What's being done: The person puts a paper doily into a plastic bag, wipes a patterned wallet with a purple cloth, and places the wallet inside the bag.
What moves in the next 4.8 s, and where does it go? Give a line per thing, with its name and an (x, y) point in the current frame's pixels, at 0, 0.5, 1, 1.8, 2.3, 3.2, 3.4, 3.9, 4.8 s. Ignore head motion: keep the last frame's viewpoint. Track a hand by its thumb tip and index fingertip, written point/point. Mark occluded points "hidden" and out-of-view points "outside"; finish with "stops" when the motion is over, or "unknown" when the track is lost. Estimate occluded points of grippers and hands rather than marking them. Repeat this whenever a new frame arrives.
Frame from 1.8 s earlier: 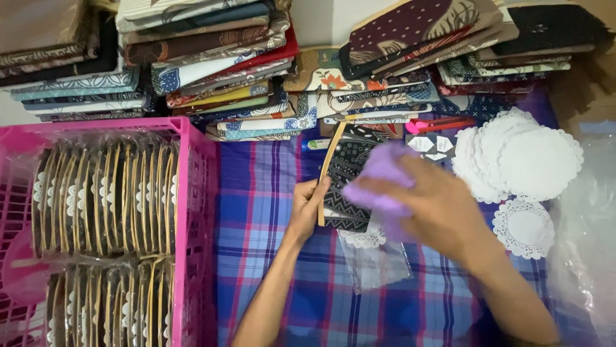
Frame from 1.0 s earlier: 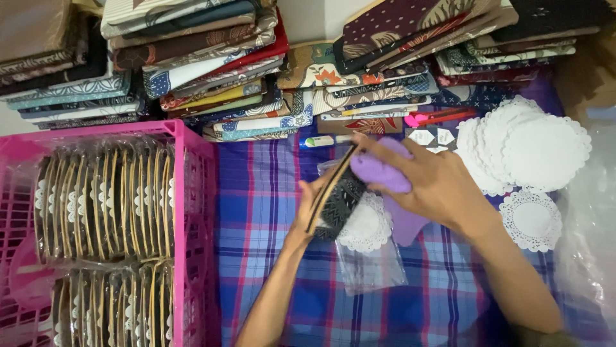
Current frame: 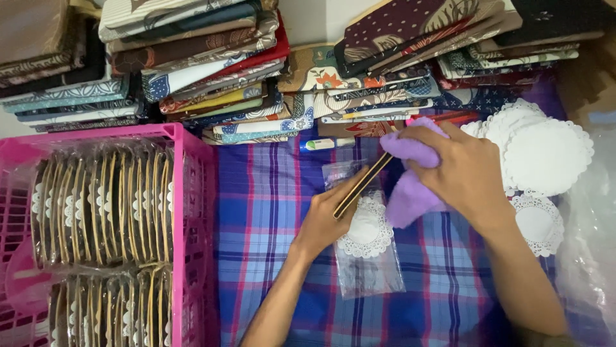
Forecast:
black patterned wallet: (364, 185) (357, 190) (364, 181) (373, 170) (359, 192) (371, 170) (359, 183) (351, 172) (339, 168)
purple cloth: (414, 173) (392, 189) (417, 163) (361, 206) (389, 189) (368, 218) (382, 199) (409, 157) (406, 170)
left hand: (357, 203)/(364, 168) (354, 205)/(363, 168) (356, 203)/(363, 170) (360, 215)/(365, 177) (349, 211)/(360, 171) (350, 216)/(360, 199) (350, 204)/(362, 188) (355, 189)/(346, 190) (330, 179)/(318, 170)
right hand: (414, 162)/(404, 134) (393, 172)/(382, 147) (427, 161)/(399, 135) (364, 224)/(340, 207) (387, 176)/(370, 160) (358, 220)/(348, 209) (359, 181)/(353, 176) (404, 121)/(404, 111) (396, 187)/(400, 164)

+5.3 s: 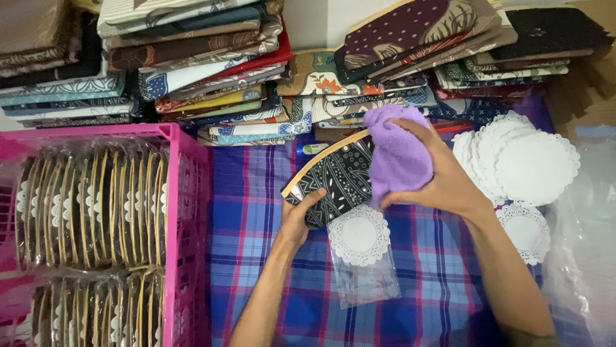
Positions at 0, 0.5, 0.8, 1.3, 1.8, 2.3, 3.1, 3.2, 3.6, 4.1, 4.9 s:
black patterned wallet: (335, 178) (336, 174) (333, 166) (375, 161) (393, 128) (411, 118) (387, 140) (384, 150) (362, 172) (383, 149) (370, 151)
purple cloth: (398, 156) (416, 180) (438, 199) (413, 202) stops
clear plastic bag: (362, 246) (362, 246) (362, 246) (362, 246) (371, 234) (370, 224) (360, 224) (361, 229) (352, 227) (360, 190) (355, 183)
white paper doily: (359, 235) (359, 235) (359, 235) (359, 235) (363, 232) (367, 221) (360, 222) (360, 231) (354, 240) (354, 205) (353, 199)
left hand: (329, 191)/(319, 178) (319, 192)/(312, 173) (319, 188)/(312, 169) (341, 192)/(331, 168) (330, 187)/(322, 190) (328, 184)/(319, 183) (317, 176)/(314, 175) (317, 175)/(315, 174) (319, 174)/(316, 173) (343, 211)/(334, 177) (341, 202)/(332, 168)
right hand: (380, 201)/(391, 126) (409, 206)/(399, 169) (415, 217)/(420, 159) (382, 163)/(392, 141) (407, 131)/(441, 108) (428, 124)/(467, 106) (409, 134)/(436, 101) (406, 136)/(429, 102) (383, 212)/(388, 120) (375, 158)/(419, 104) (376, 163)/(408, 104)

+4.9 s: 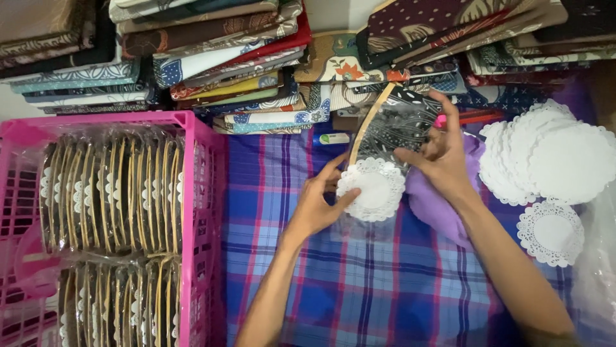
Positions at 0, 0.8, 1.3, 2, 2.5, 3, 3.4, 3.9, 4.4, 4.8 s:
black patterned wallet: (391, 140) (382, 159) (374, 182) (365, 163) (366, 151) (365, 155) (366, 150) (361, 170) (364, 167) (351, 167)
clear plastic bag: (377, 175) (380, 172) (376, 175) (366, 151) (369, 136) (369, 144) (375, 146) (375, 166) (377, 163) (365, 162)
white paper doily: (371, 190) (371, 190) (370, 192) (361, 171) (362, 157) (358, 163) (361, 150) (356, 171) (356, 171) (346, 169)
left hand: (358, 193)/(349, 157) (364, 209)/(350, 149) (364, 207)/(351, 150) (340, 177)/(335, 153) (348, 183)/(344, 161) (342, 182)/(342, 161) (336, 179)/(321, 136) (333, 173)/(335, 168) (343, 175)/(338, 169) (327, 166)/(322, 149)
right hand: (396, 152)/(434, 89) (396, 150)/(418, 111) (397, 149)/(404, 138) (401, 160)/(417, 94) (394, 162)/(402, 122) (404, 174)/(404, 131) (419, 143)/(428, 129) (443, 140)/(429, 120) (421, 145)/(435, 146) (448, 145)/(426, 123)

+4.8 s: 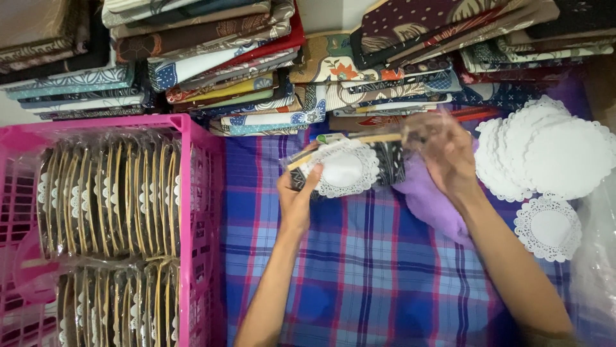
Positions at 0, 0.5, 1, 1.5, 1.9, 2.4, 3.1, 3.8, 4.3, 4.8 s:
black patterned wallet: (347, 166) (346, 163) (339, 159) (352, 155) (366, 168) (395, 217) (365, 208) (372, 208) (381, 209) (372, 177)
purple cloth: (433, 197) (433, 197) (433, 197) (433, 197) (433, 197) (474, 220) (368, 201) (436, 185) (461, 205) (461, 205)
clear plastic bag: (362, 161) (361, 158) (354, 151) (363, 144) (372, 156) (396, 208) (367, 200) (373, 197) (383, 197) (383, 169)
white paper doily: (343, 168) (338, 167) (333, 161) (347, 161) (362, 173) (394, 219) (359, 218) (372, 210) (379, 212) (361, 185)
left hand: (323, 165)/(318, 149) (325, 164)/(317, 163) (316, 164)/(311, 159) (326, 171)/(317, 143) (339, 190)/(327, 153) (388, 237)/(363, 201) (400, 284)/(388, 239) (402, 284)/(395, 235) (379, 243)/(348, 201) (350, 205)/(334, 156)
right hand: (444, 142)/(422, 120) (398, 160)/(403, 133) (396, 172)/(400, 145) (402, 144)/(408, 110) (417, 142)/(444, 105) (472, 238)/(482, 195) (376, 193)/(341, 182) (416, 177)/(423, 146) (447, 141)/(451, 139) (448, 128)/(452, 124)

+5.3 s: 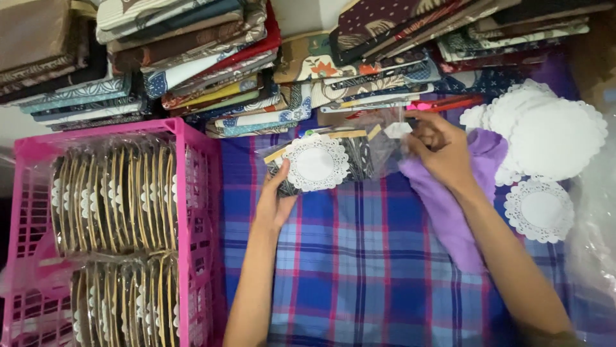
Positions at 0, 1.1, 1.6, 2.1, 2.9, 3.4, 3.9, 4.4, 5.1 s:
black patterned wallet: (320, 162) (327, 158) (330, 163) (332, 163) (337, 168) (339, 168) (336, 167) stops
clear plastic bag: (334, 157) (339, 156) (343, 162) (346, 162) (349, 167) (351, 167) (349, 167) (347, 163) (346, 162)
white paper doily: (315, 163) (322, 158) (327, 164) (328, 165) (331, 167) (335, 167) (333, 166) stops
small black and white label card: (397, 130) (376, 155) (363, 156) (355, 172) (338, 170) (334, 170) (336, 170) (330, 167) (331, 163)
left hand: (286, 161)/(289, 153) (308, 169)/(298, 161) (317, 175)/(312, 165) (317, 175)/(309, 166) (320, 181)/(319, 170) (319, 180)/(317, 167) (318, 178)/(317, 163) stops
right hand: (409, 139)/(409, 114) (390, 159)/(392, 133) (380, 161)/(387, 137) (363, 176)/(361, 161) (355, 181)/(346, 174) (362, 179)/(352, 175) (356, 187)/(351, 175) (349, 186)/(350, 172) (347, 187)/(351, 175)

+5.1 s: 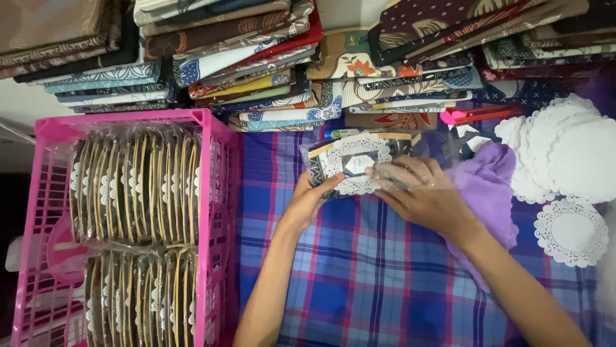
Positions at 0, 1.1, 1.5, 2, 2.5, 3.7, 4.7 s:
black patterned wallet: (361, 165) (364, 163) (374, 197) (375, 208) (371, 214) (383, 224) (401, 235)
clear plastic bag: (373, 165) (380, 157) (380, 184) (377, 191) (370, 196) (385, 211) (399, 223)
white paper doily: (357, 164) (360, 168) (373, 202) (373, 213) (371, 219) (382, 230) (400, 239)
small black and white label card: (359, 165) (363, 170) (375, 201) (374, 214) (372, 220) (384, 231) (402, 237)
left hand: (341, 177)/(336, 164) (354, 182)/(335, 162) (335, 177)/(355, 152) (362, 202)/(358, 162) (347, 179)/(353, 161) (370, 193)/(375, 174) (368, 183)/(367, 155)
right hand: (375, 191)/(380, 179) (400, 172)/(419, 138) (410, 165)/(412, 149) (410, 177)/(421, 156) (405, 172)/(402, 133) (376, 202)/(371, 172) (373, 209)/(372, 181)

